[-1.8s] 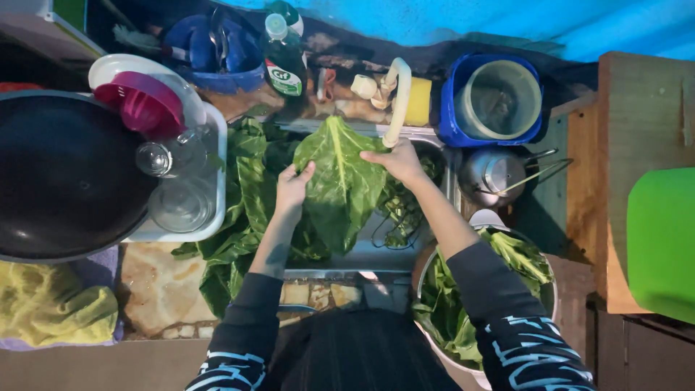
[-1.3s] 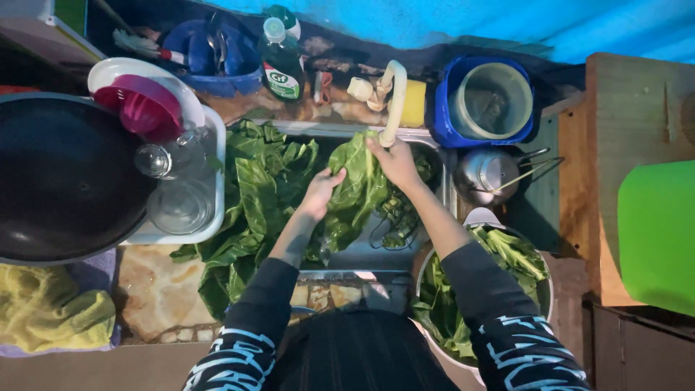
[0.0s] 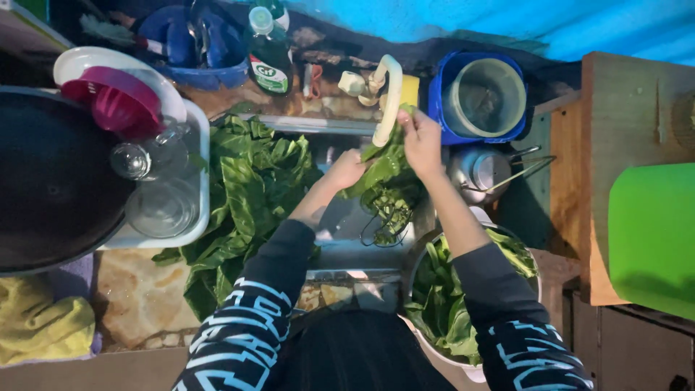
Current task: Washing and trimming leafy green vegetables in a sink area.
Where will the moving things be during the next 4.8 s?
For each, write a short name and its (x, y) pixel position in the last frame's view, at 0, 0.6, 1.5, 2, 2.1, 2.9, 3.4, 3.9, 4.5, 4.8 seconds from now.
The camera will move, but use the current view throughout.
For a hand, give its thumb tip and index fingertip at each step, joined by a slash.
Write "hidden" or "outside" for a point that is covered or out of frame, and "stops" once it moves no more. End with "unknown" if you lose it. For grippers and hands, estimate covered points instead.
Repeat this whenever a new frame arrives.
large green chard leaf: (386, 165) (374, 138) (374, 171) (365, 162) (361, 159) (352, 136) (343, 131) (334, 135) (454, 212) (514, 258)
left hand: (378, 162)/(377, 155) (331, 156)/(336, 151) (350, 182)/(340, 163) (357, 157)/(363, 153) (361, 161)/(366, 153) (356, 131)/(351, 122) (339, 123)/(332, 112) (332, 130)/(321, 114) (339, 185)/(349, 188) (345, 209)/(353, 211)
right hand: (402, 109)/(399, 113) (432, 101)/(423, 114) (380, 123)/(388, 125) (361, 141)/(371, 129) (362, 144)/(372, 135) (356, 153)/(362, 141) (363, 171)/(377, 161) (367, 166)/(374, 158) (500, 225)/(503, 218) (547, 287)/(550, 295)

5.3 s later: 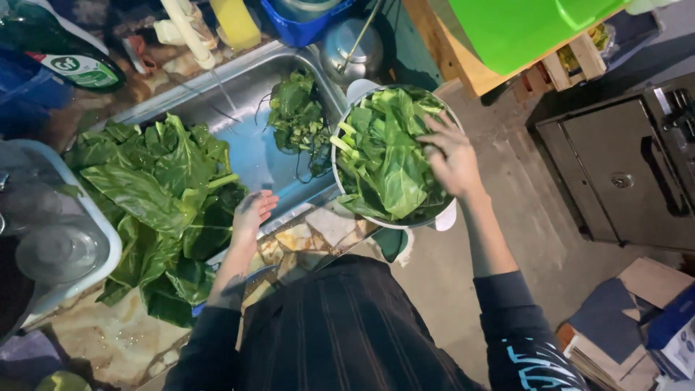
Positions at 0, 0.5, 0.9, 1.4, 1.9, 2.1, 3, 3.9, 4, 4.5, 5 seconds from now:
large green chard leaf: (400, 157) (387, 169) (386, 133) stops
small oval chard leaf: (135, 195) (135, 195) (135, 195) (135, 195) (131, 194) (127, 189) (210, 132) (223, 120) (228, 118) (199, 124) (169, 108)
left hand: (261, 194)/(269, 193) (248, 206)/(255, 203) (238, 211)/(237, 207) (143, 230)/(103, 231) (139, 222)/(124, 226) (128, 218)/(118, 220) (192, 146)/(191, 138) (178, 100)/(193, 92) (186, 94)/(191, 84) (149, 119)/(162, 111) (206, 114)/(199, 104)
right hand: (430, 156)/(420, 136) (390, 166)/(395, 133) (397, 168)/(410, 116) (394, 173)/(404, 119) (444, 145)/(443, 122) (435, 146)/(438, 121) (182, 100)/(193, 104) (189, 71)/(191, 70) (185, 79)/(199, 86) (167, 84)/(196, 80) (176, 77)/(192, 89)

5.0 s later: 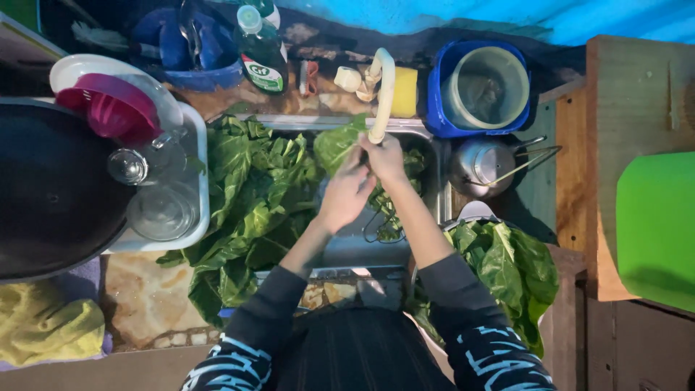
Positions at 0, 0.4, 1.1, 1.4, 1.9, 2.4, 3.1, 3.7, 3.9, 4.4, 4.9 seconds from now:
small oval chard leaf: (338, 147) (357, 167) (364, 148) (350, 157) (353, 157) (353, 169) (491, 255) (493, 273) (493, 274) (511, 294) (508, 294)
left hand: (374, 178)/(371, 165) (367, 147)/(367, 136) (351, 161)/(354, 155) (332, 171)/(331, 171) (328, 174)/(323, 182) (323, 179)/(322, 170) (296, 207)/(304, 201) (256, 219)/(249, 201) (265, 221)/(256, 197) (222, 173)/(224, 161) (288, 183)/(285, 170)
right hand: (361, 130)/(362, 141) (364, 131)/(362, 130) (388, 119)/(388, 112) (363, 142)/(369, 126) (373, 140)/(375, 133) (376, 136)/(373, 128) (536, 280)/(556, 258) (488, 298)/(500, 286) (482, 289)/(496, 284) (447, 273)/(458, 265) (375, 229)/(374, 214)

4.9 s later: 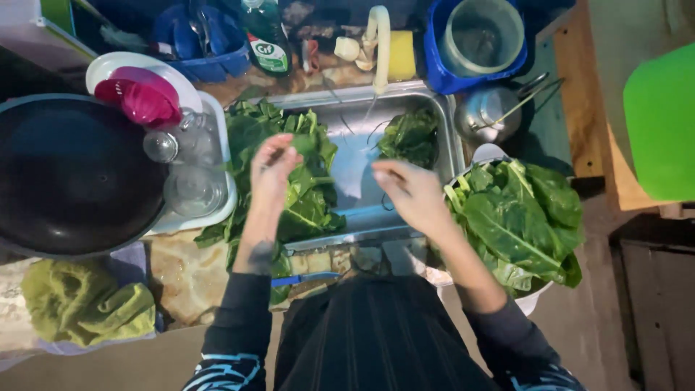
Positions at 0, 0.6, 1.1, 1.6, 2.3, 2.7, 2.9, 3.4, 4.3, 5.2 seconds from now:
green chard leaf with ragged edge: (248, 139) (248, 139) (248, 139) (248, 139) (254, 141) (285, 134) (303, 142) (347, 125) (346, 115) (374, 102)
left hand: (293, 152)/(288, 139) (310, 185)/(312, 176) (288, 202)/(291, 197) (255, 174)/(250, 153) (252, 161)/(248, 155) (252, 146)/(249, 135) (270, 153)/(272, 139) (329, 146)/(327, 130) (338, 104)/(336, 104) (365, 86)/(357, 73)
right hand: (378, 177)/(376, 165) (365, 110)/(363, 104) (355, 103)/(354, 98) (399, 106)/(398, 104) (539, 233)/(529, 211) (449, 196)/(449, 177) (378, 152)/(384, 131) (355, 92)/(354, 96) (354, 84)/(367, 86) (391, 77)/(395, 62)

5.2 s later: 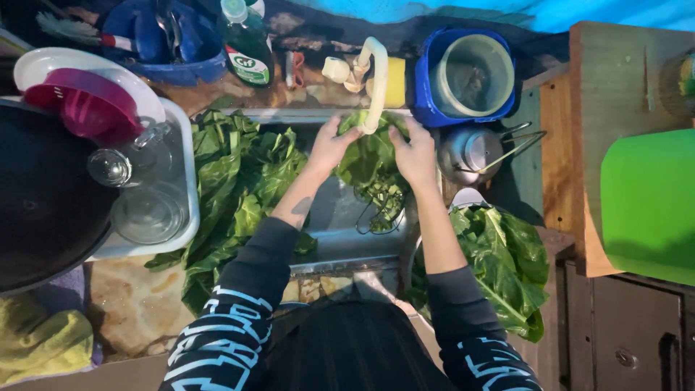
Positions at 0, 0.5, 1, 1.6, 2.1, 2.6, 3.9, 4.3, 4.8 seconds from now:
green chard leaf with ragged edge: (370, 152) (330, 151) (366, 161) (385, 140) (391, 145) (393, 144) (357, 180) (348, 164) (347, 157)
left hand: (362, 132)/(355, 116) (368, 163)/(365, 136) (365, 137)/(369, 134) (339, 154)/(347, 150) (348, 151)/(349, 147) (339, 148)/(346, 150) (353, 160)/(349, 140) (331, 145)/(337, 148) (329, 153)/(326, 137)
right hand: (391, 130)/(396, 115) (371, 127)/(372, 116) (373, 124)/(376, 113) (425, 98)/(425, 96) (428, 102)/(428, 100) (435, 103)/(435, 101) (362, 160)/(366, 146) (369, 162)/(363, 163) (365, 153)/(359, 147)

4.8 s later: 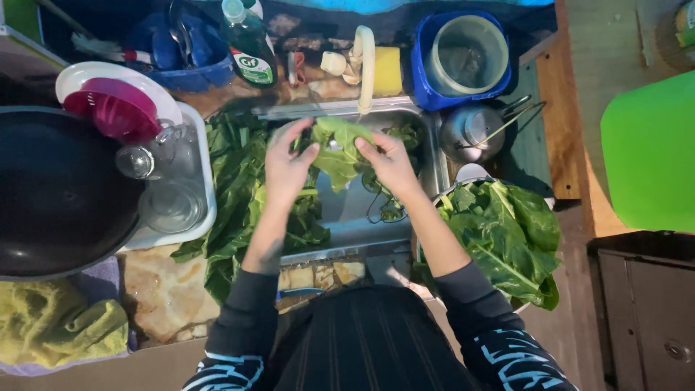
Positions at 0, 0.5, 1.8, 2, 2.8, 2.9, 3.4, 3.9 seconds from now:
green chard leaf with ragged edge: (340, 150) (338, 158) (322, 174) (325, 173) (327, 173) (326, 173) (328, 174) (342, 177)
left hand: (321, 148)/(318, 132) (324, 149)/(330, 138) (322, 165)/(317, 158) (316, 160)/(317, 157) (307, 154)/(302, 141) (307, 154)/(300, 141) (300, 155)/(308, 157) (286, 159)/(277, 152)
right hand: (358, 144)/(352, 140) (331, 200)/(320, 168) (339, 161)/(344, 155) (343, 158)/(348, 150) (352, 150)/(346, 148) (351, 151)/(342, 145) (348, 165)/(337, 143) (347, 172)/(337, 144)

